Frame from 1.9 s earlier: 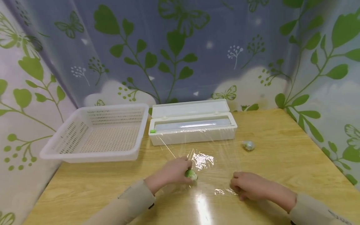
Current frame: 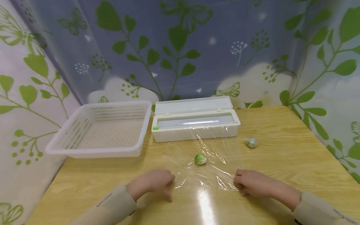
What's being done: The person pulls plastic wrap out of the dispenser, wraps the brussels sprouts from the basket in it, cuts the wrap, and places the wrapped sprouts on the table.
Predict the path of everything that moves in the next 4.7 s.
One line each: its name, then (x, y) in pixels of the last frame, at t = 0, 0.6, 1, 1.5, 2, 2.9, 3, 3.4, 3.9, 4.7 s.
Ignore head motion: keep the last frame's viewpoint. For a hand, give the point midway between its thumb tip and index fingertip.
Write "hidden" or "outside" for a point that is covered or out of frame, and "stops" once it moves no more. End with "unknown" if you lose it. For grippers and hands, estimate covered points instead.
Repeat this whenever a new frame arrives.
brussels sprout: (200, 159) (200, 159) (200, 159) (200, 159) (200, 159) (200, 159) (200, 159) (200, 159) (200, 159) (199, 148)
sheet of clear plastic wrap: (202, 162) (203, 162) (202, 160) (203, 158) (203, 155) (202, 150) (202, 150) (201, 151) (202, 151) (200, 146)
left hand: (171, 187) (169, 182) (171, 186) (167, 171) (169, 160) (169, 150) (169, 152) (166, 155) (171, 158) (169, 146)
right hand: (238, 188) (240, 177) (238, 168) (237, 168) (236, 157) (231, 147) (231, 147) (232, 148) (230, 156) (227, 144)

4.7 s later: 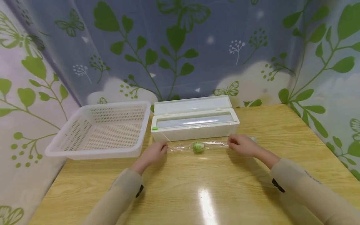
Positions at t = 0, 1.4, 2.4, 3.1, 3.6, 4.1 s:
sheet of clear plastic wrap: (198, 146) (199, 146) (211, 147) stops
left hand: (168, 146) (164, 146) (160, 125) stops
right hand: (227, 143) (230, 140) (210, 142) (165, 128) (153, 129) (154, 128)

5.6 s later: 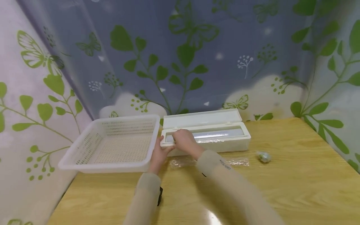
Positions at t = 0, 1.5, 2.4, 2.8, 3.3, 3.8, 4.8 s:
green slide cutter: hidden (191, 139) (202, 139) (207, 138) (221, 137) (228, 137) (245, 133)
right hand: (177, 141) (189, 139) (199, 138) (205, 138) (218, 137) (225, 136) (245, 133)

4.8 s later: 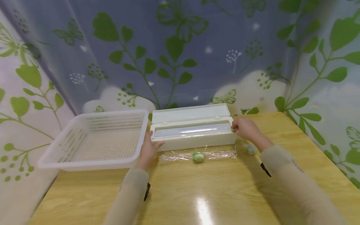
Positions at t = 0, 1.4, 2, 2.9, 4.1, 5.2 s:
brussels sprout: (198, 157) (198, 157) (200, 160) (199, 160) (194, 169) (199, 172)
sheet of clear plastic wrap: (198, 156) (202, 157) (201, 160) (198, 162) (194, 170) (199, 175)
left hand: (159, 134) (178, 160) (174, 167) (169, 170) (190, 129) (196, 169)
right hand: (233, 127) (219, 136) (226, 150) (223, 154) (204, 209) (204, 166)

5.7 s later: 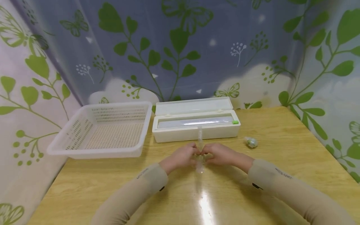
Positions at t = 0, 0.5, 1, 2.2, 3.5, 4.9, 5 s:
sheet of clear plastic wrap: (200, 159) (198, 159) (203, 152) (203, 160) (196, 157) (206, 162) (206, 163)
right hand: (203, 157) (202, 159) (200, 159) (203, 155) (198, 152) (200, 150) (200, 151)

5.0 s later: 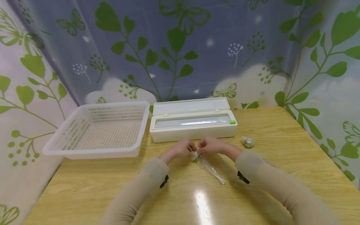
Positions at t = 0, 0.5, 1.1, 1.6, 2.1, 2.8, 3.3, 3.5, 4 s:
brussels sprout: (195, 156) (194, 159) (195, 148) (197, 152) (197, 157) (197, 147) (199, 151) (198, 155) (202, 162)
sheet of clear plastic wrap: (203, 162) (202, 166) (197, 158) (199, 160) (199, 164) (198, 153) (199, 155) (198, 157) (202, 162)
left hand: (195, 152) (190, 155) (194, 146) (194, 151) (196, 155) (195, 145) (196, 150) (196, 155) (200, 158)
right hand: (197, 150) (192, 153) (197, 149) (199, 147) (197, 153) (198, 147) (198, 144) (198, 151) (202, 160)

